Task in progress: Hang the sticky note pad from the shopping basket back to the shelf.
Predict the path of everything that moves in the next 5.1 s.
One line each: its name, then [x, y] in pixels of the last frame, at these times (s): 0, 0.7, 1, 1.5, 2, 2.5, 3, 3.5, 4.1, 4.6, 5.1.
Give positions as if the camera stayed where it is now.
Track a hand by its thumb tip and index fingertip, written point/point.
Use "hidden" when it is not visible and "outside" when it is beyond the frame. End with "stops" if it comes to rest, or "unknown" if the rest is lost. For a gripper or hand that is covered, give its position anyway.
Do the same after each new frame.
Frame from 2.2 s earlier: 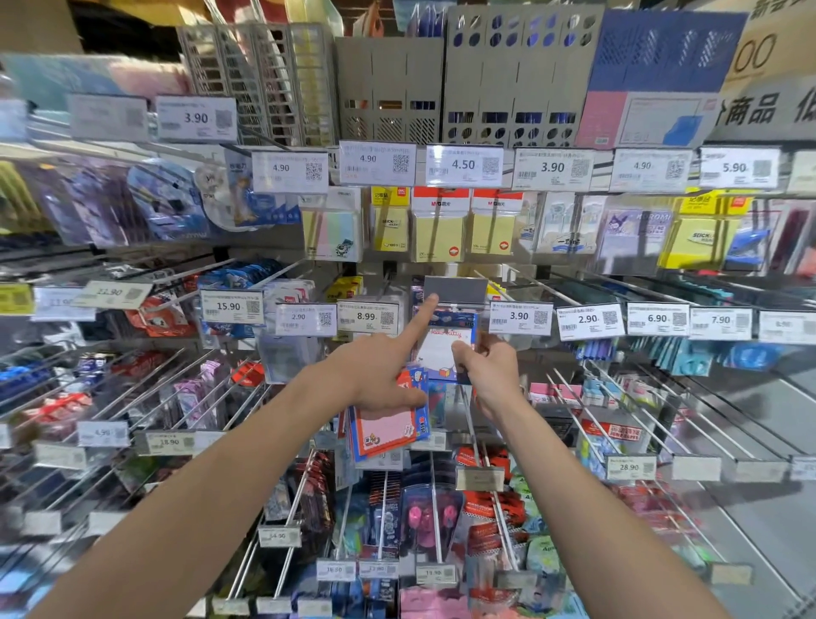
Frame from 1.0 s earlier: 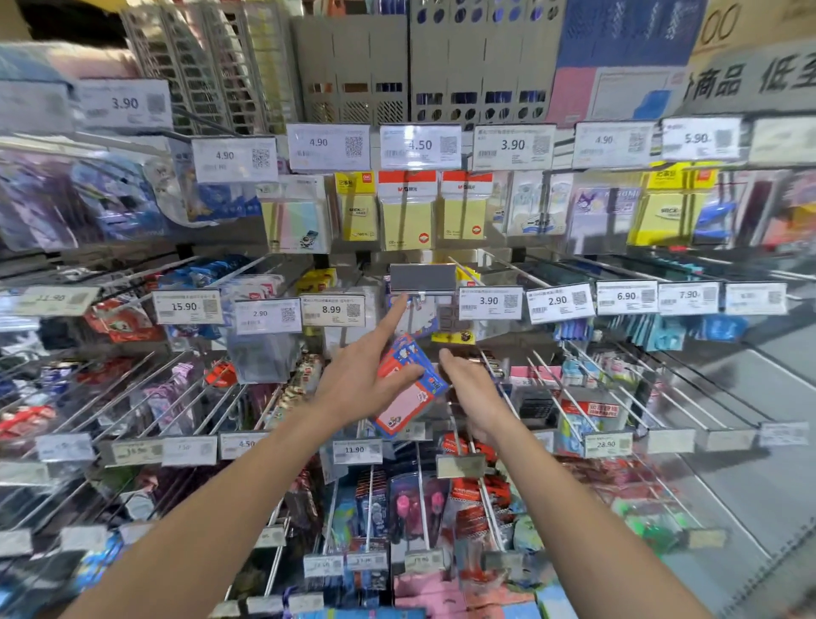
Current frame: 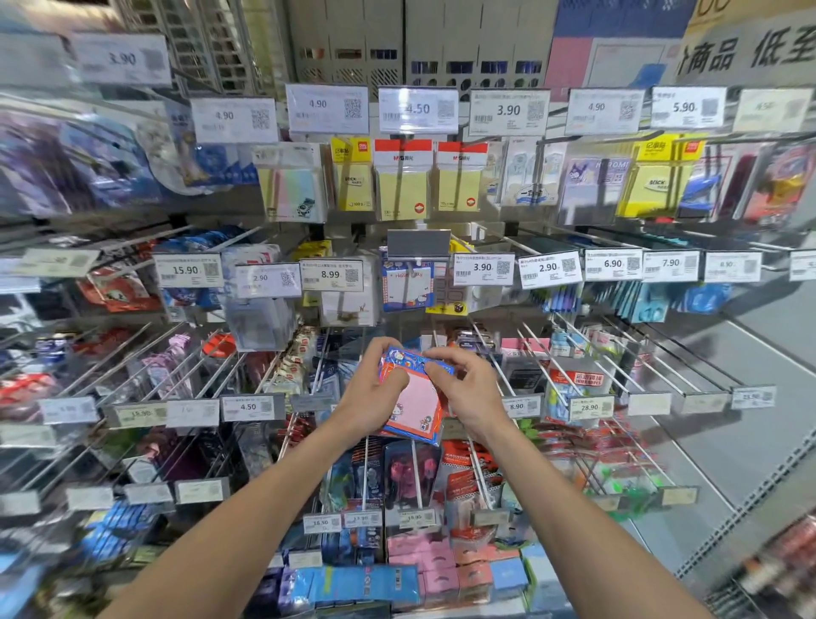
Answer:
pink sticky note pad with red border: [412, 397] [415, 393] [411, 386] [427, 377] [413, 365] [416, 327] [412, 305] [410, 302] [407, 284] stops
light blue Hello Kitty sticky note pad: hidden [384, 423] [389, 423] [373, 410] [387, 410] [396, 379] [405, 358] [393, 352] [391, 364] [429, 364] [430, 373]
left hand: [398, 376]/[403, 358] [399, 355]/[402, 357] [414, 382]/[401, 362] [381, 398]/[393, 380] [398, 370]/[404, 367] [403, 336]/[409, 327] [406, 312]/[413, 303] [398, 314]/[397, 318] [391, 357]/[375, 314] [385, 367]/[375, 332] [388, 347]/[389, 344]
right hand: [425, 360]/[423, 354] [429, 361]/[428, 362] [428, 355]/[431, 357] [442, 352]/[445, 347] [422, 335]/[429, 319] [426, 324]/[421, 320] [423, 298]/[421, 308] [429, 301]/[429, 308] [392, 323]/[415, 350] [439, 364]/[452, 359] [434, 374]/[431, 360]

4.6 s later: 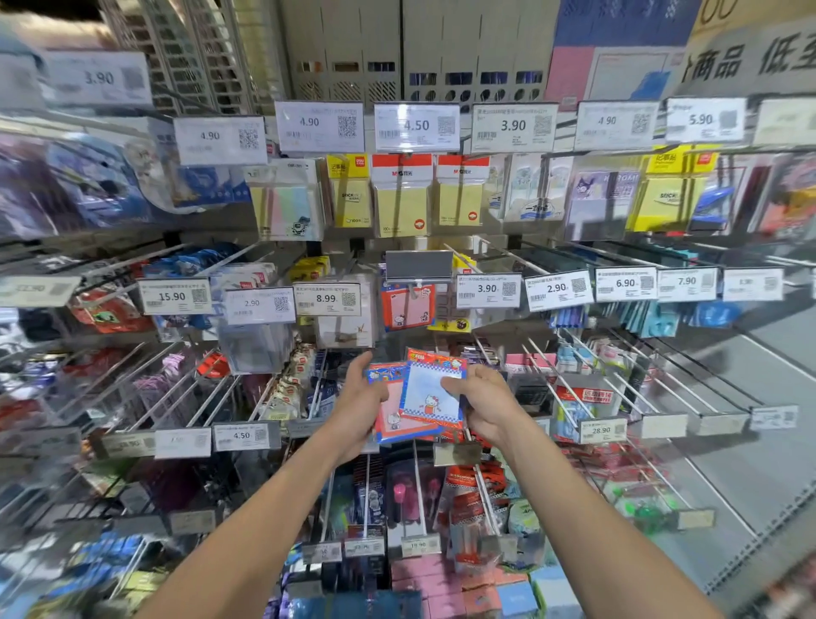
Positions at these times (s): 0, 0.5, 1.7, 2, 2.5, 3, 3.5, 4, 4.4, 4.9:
light blue Hello Kitty sticky note pad: [432, 388] [433, 399] [421, 402] [419, 383] [414, 337] [412, 329] [410, 319] [407, 305] stops
red sticky note pad with white apple design: hidden hidden [416, 453] [413, 432] [411, 399] [410, 385] [398, 382] [385, 387] [420, 386] [428, 386]
left hand: [385, 392]/[374, 354] [389, 372]/[390, 368] [410, 374]/[413, 376] [403, 352]/[406, 358] [383, 365]/[388, 346] [383, 351]/[387, 335] [378, 365]/[377, 353] [371, 370]/[361, 349] [371, 372]/[377, 361] [397, 371]/[395, 371]
right hand: [442, 388]/[456, 383] [437, 400]/[434, 385] [423, 398]/[437, 373] [436, 368]/[434, 363] [432, 329]/[431, 324] [429, 318]/[427, 319] [423, 306]/[428, 310] [417, 324]/[433, 340] [416, 380]/[417, 373] [426, 373]/[433, 363]

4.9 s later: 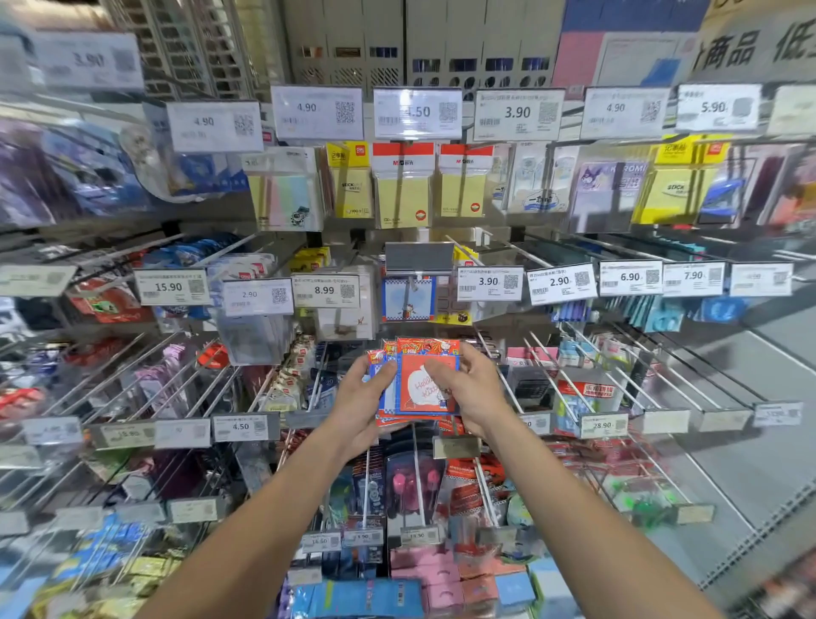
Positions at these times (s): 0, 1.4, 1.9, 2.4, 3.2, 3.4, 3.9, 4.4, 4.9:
red sticky note pad with white apple design: [427, 379] [415, 402] [410, 363] [414, 325] [410, 302] [410, 301] [412, 289] hidden hidden
light blue Hello Kitty sticky note pad: [388, 387] hidden hidden hidden [371, 365] [375, 378] [417, 327] [416, 321] [412, 304]
left hand: [397, 364]/[394, 363] [401, 376]/[411, 373] [391, 340]/[397, 335] [391, 318]/[399, 318] [357, 363]/[352, 313] [364, 376]/[363, 342] [405, 310]/[408, 305] [403, 303]/[408, 309] [397, 336]/[384, 335]
right hand: [426, 366]/[432, 357] [417, 388]/[430, 368] [432, 363]/[431, 356] [436, 330]/[435, 325] [431, 303]/[434, 315] [432, 300]/[436, 319] [463, 312]/[446, 335] [437, 330]/[440, 352] [431, 304]/[439, 338]

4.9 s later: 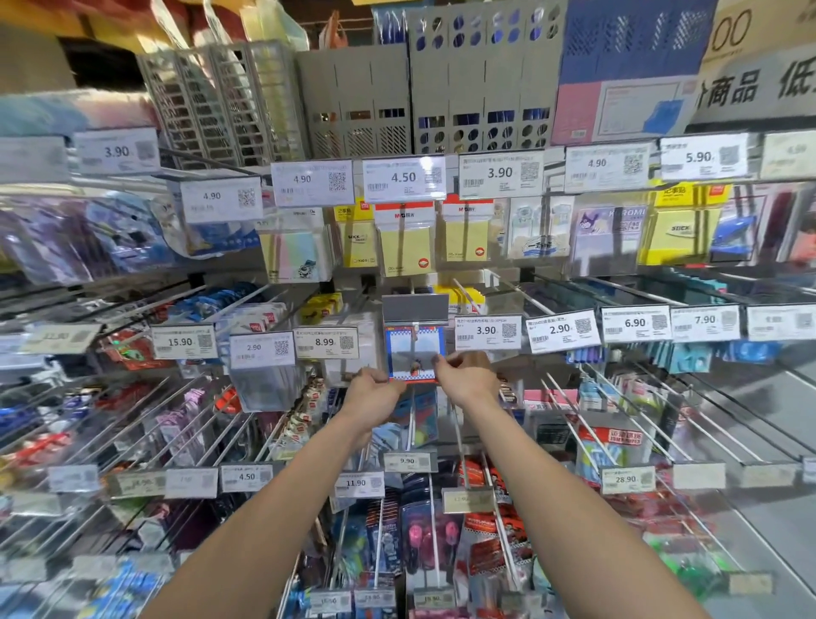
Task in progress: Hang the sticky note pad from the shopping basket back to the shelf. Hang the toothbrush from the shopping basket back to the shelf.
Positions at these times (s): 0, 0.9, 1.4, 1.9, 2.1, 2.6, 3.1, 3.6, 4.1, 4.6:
left hand: [401, 383]/[389, 381] [343, 524]/[343, 518] outside unknown
right hand: [435, 350]/[445, 384] [395, 511]/[395, 510] outside unknown

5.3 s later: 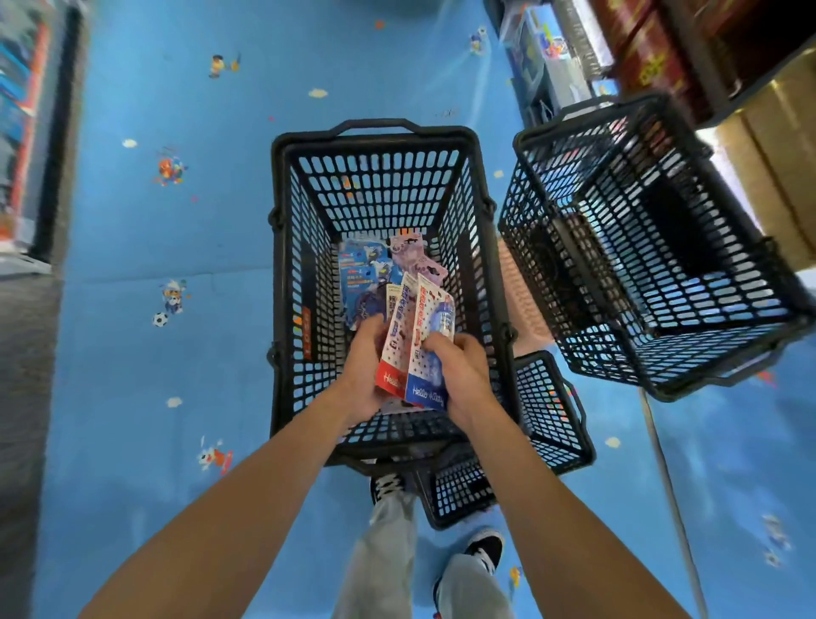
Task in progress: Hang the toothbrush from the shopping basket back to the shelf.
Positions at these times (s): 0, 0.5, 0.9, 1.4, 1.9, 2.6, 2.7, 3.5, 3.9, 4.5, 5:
blue Hello Kitty toothbrush pack: [430, 345] [469, 392] [671, 592] outside outside hidden hidden hidden hidden hidden hidden
red Hello Kitty toothbrush pack: [396, 341] [420, 395] [618, 585] outside outside hidden hidden hidden hidden hidden hidden
left hand: [389, 316]/[424, 327] [449, 386]/[462, 364] [643, 511]/[645, 505] outside outside unknown
right hand: [424, 345]/[437, 343] [449, 373]/[485, 368] [650, 566]/[689, 529] outside outside unknown

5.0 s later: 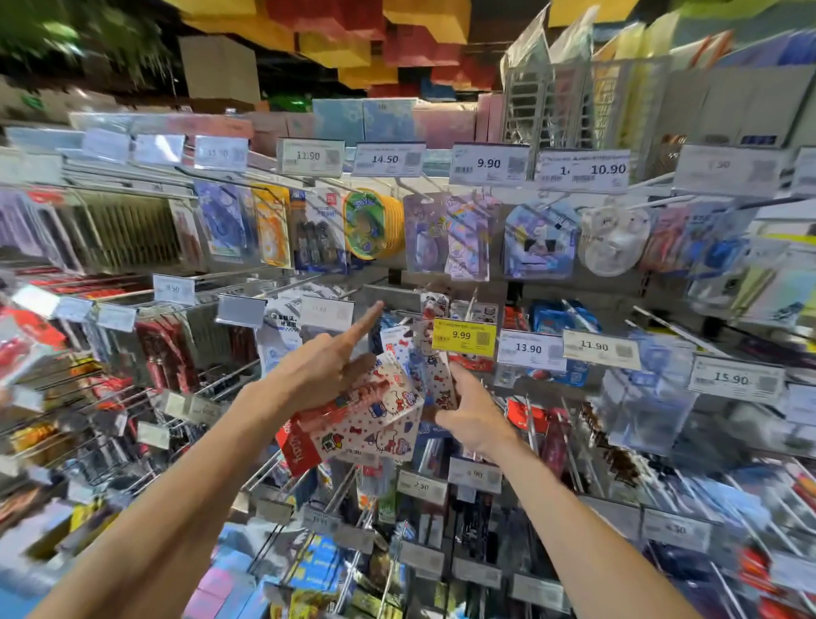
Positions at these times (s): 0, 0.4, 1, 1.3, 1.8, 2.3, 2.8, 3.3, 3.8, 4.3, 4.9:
blue Hello Kitty toothbrush pack: [422, 364] [407, 355] [409, 342] [408, 340] [414, 335] [414, 335] hidden hidden hidden hidden hidden
red Hello Kitty toothbrush pack: [347, 415] [347, 411] [366, 387] [372, 376] [370, 397] [382, 410] [404, 379] [405, 360] [412, 349] [403, 338] [403, 338]
red Hello Kitty toothbrush pack: [380, 442] [383, 444] [401, 430] [405, 430] [389, 431] [372, 432] [354, 433] [355, 428] [357, 420] [373, 419] [407, 420]
left hand: [372, 354]/[379, 295] [360, 356]/[378, 296] [364, 353]/[375, 299] [367, 357]/[376, 303] [365, 364]/[374, 302] [377, 368]/[373, 303] [357, 385]/[376, 306] [359, 378]/[375, 306] [358, 379]/[373, 305] [372, 381]/[373, 303] [381, 364]/[377, 301]
right hand: [432, 418]/[440, 368] [413, 397]/[418, 376] [425, 366]/[425, 375] [425, 365]/[429, 371] [416, 382]/[418, 417] [410, 407]/[418, 399] [413, 347]/[417, 379] [431, 358]/[429, 359] [436, 351]/[432, 359] [423, 406]/[414, 389] [384, 479]/[383, 442]

